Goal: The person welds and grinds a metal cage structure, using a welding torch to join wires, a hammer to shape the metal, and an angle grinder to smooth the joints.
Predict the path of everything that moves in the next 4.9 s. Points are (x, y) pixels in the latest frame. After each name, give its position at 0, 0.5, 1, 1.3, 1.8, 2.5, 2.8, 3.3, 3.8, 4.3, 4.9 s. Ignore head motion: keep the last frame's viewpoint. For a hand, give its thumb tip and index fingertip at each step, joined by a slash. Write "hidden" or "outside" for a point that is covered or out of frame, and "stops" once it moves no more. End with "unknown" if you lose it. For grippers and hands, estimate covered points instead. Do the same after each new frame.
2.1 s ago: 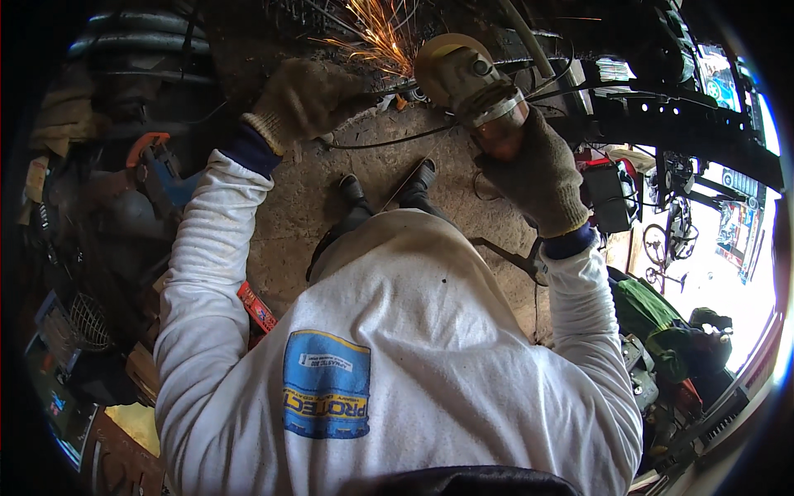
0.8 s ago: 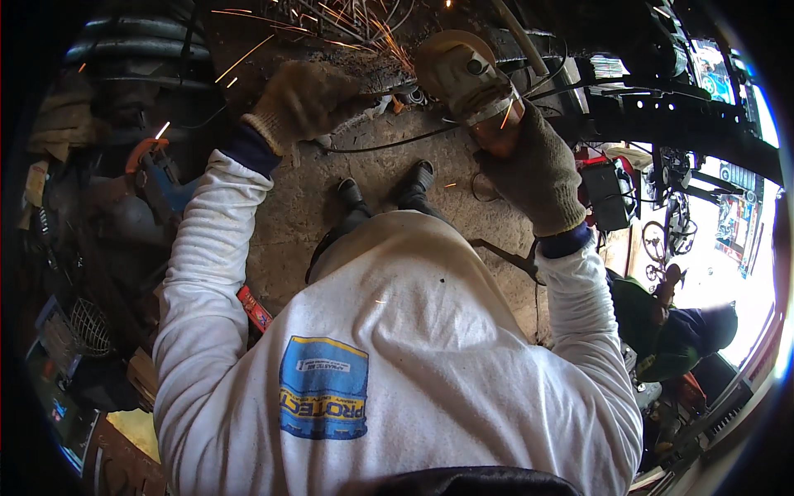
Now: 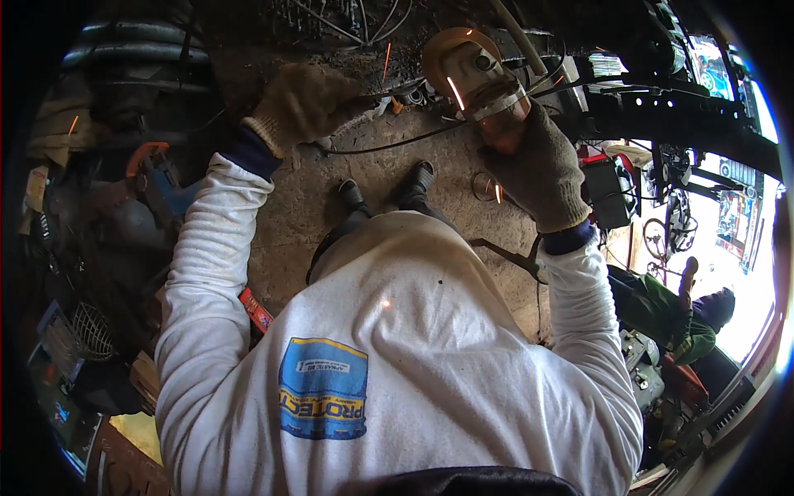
orange and black angle grinder: (490, 99) (489, 98) (487, 98) (496, 94) (496, 95) (490, 96) (495, 94) (505, 96) (544, 129) (545, 140) (543, 153)
curved metal rod: (397, 88) (397, 82) (393, 83) (398, 78) (399, 76) (397, 78) (401, 80) (403, 80) (432, 70) (426, 68) (435, 76)
left hand: (367, 109)/(358, 93) (363, 98)/(352, 92) (364, 93)/(348, 92) (364, 91)/(343, 92) (362, 91)/(340, 91) (367, 98)/(355, 91) (365, 102)/(361, 90) (364, 100)/(356, 90) (368, 102)/(345, 92) (358, 107)/(338, 92) (321, 108)/(327, 88)
right hand: (484, 145)/(514, 105) (485, 149)/(517, 107) (483, 144)/(516, 101) (485, 139)/(520, 96) (486, 141)/(520, 98) (484, 144)/(517, 107) (488, 137)/(521, 97) (495, 140)/(525, 105) (522, 150)/(532, 124) (532, 157)/(535, 133) (543, 179)/(534, 141)

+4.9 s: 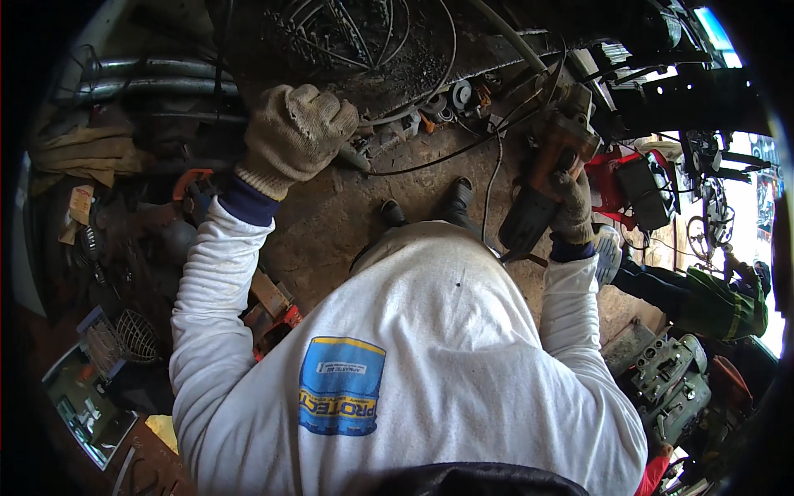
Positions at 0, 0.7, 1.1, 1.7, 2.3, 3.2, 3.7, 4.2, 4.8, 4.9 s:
orange and black angle grinder: (557, 151) (525, 139) (512, 123) (470, 50) (454, 52) (439, 33) (438, 34) (438, 35) (431, 29) (429, 27)
curved metal rod: (438, 89) (309, 115) (309, 120) (308, 104) stops
left hand: (341, 130)/(343, 112) (297, 156)/(284, 147) (308, 155)/(291, 126) (535, 153)/(519, 100) (541, 137)/(518, 83) (519, 86)/(533, 70) (492, 69)/(531, 65) (504, 80)/(531, 65) (459, 56)/(515, 33) (450, 55)/(507, 27)
right hand: (558, 177)/(548, 141) (519, 167)/(518, 134) (502, 155)/(503, 121) (467, 90)/(470, 43) (441, 84)/(454, 36) (439, 71)/(443, 24) stops

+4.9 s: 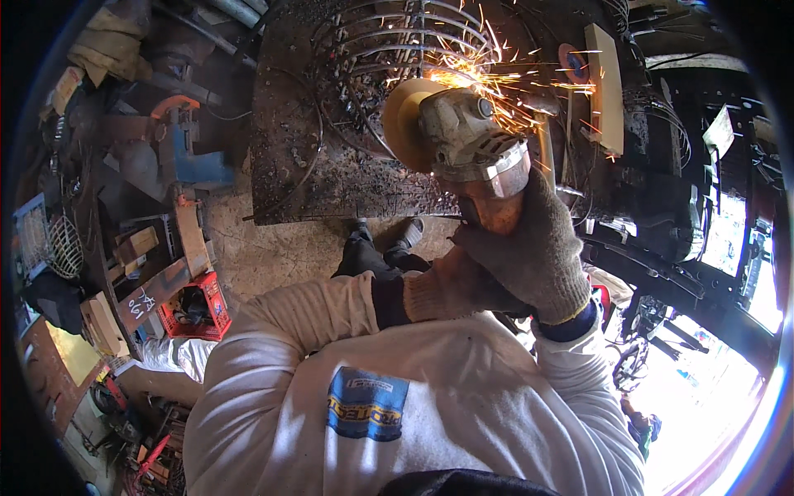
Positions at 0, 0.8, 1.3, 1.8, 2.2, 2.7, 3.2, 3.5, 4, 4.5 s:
right hand: (457, 232)/(496, 170) (465, 227)/(498, 168) (468, 235)/(503, 171) (470, 228)/(500, 165) (470, 232)/(499, 165) (472, 231)/(501, 166) (473, 232)/(502, 163) (475, 230)/(504, 161) (480, 229)/(509, 164) (485, 230)/(510, 164)

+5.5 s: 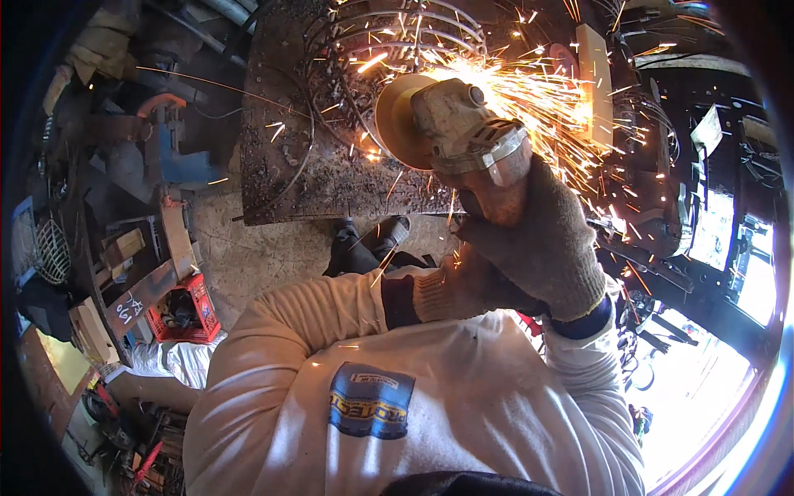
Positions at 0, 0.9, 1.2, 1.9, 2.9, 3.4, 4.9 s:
orange and black angle grinder: (486, 165) (494, 166) (496, 167) (491, 161) (495, 171) (497, 167) (510, 176)
left hand: (517, 257)/(547, 230) (518, 242)/(556, 234) (531, 281)/(548, 241) (536, 279)/(554, 233) (524, 255)/(549, 235) (526, 252)/(559, 232) (518, 281)/(540, 233)

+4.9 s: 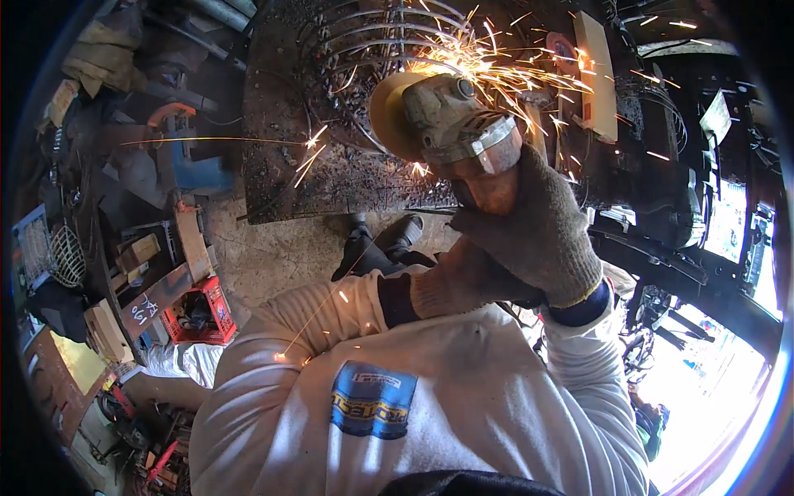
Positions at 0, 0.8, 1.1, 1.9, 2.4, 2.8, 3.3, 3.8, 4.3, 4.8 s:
orange and black angle grinder: (478, 155) (511, 186) (551, 205) (603, 76) (526, 21) (509, 25) (510, 30) (507, 55) stops
curved metal rod: (307, 147) (307, 147) (307, 147) (307, 147) (307, 147) (307, 147) (307, 147) (307, 147) (314, 130) (230, 159)
left hand: (519, 273)/(542, 223) (539, 294)/(554, 251) (532, 291)/(533, 251) (564, 152)/(538, 110) (519, 84)/(468, 50) (509, 81)/(457, 41) (503, 81)/(469, 45) (420, 228)/(422, 196) (274, 219)/(276, 185) (154, 208)/(153, 181)
right hand: (471, 215)/(493, 145) (486, 230)/(524, 171) (514, 238)/(543, 189) (605, 192)/(591, 153) (544, 272)/(543, 243) (546, 276)/(546, 248) (531, 265)/(532, 236) (502, 265)/(498, 231) (400, 231)/(402, 193) (341, 176)/(360, 104)

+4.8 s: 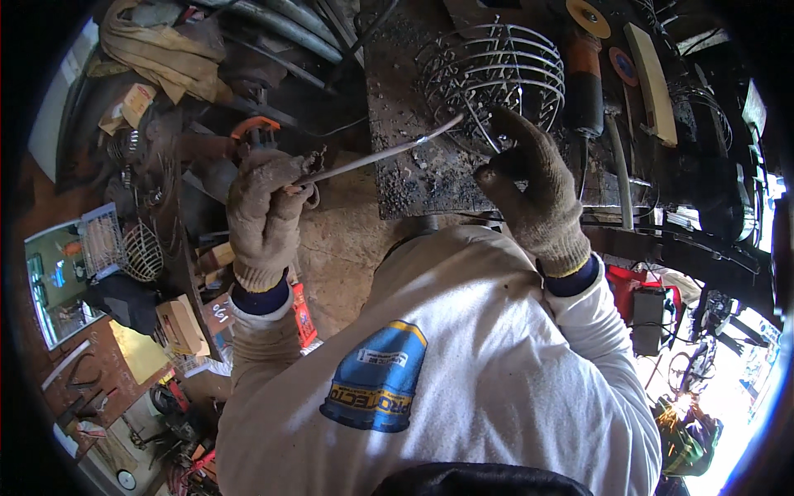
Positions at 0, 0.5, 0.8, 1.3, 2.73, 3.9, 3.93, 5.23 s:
curved metal rod: (387, 153) (430, 180) (443, 165) (461, 167) (487, 163) (512, 98) (512, 97) (498, 176)
left hand: (308, 188)/(306, 163) (338, 120)/(337, 81) (340, 86)/(349, 20) (360, 73)/(375, 14) (409, 104)/(410, 60) (394, 128)/(407, 112) (393, 129)/(406, 112) (428, 124)/(452, 100)
right hand: (485, 174)/(498, 116) (519, 157)/(515, 129) (528, 162)/(531, 140) (553, 163)/(560, 143) (546, 168)/(558, 142) (556, 177)/(538, 167) (557, 176)/(539, 166) (587, 156)/(592, 138)

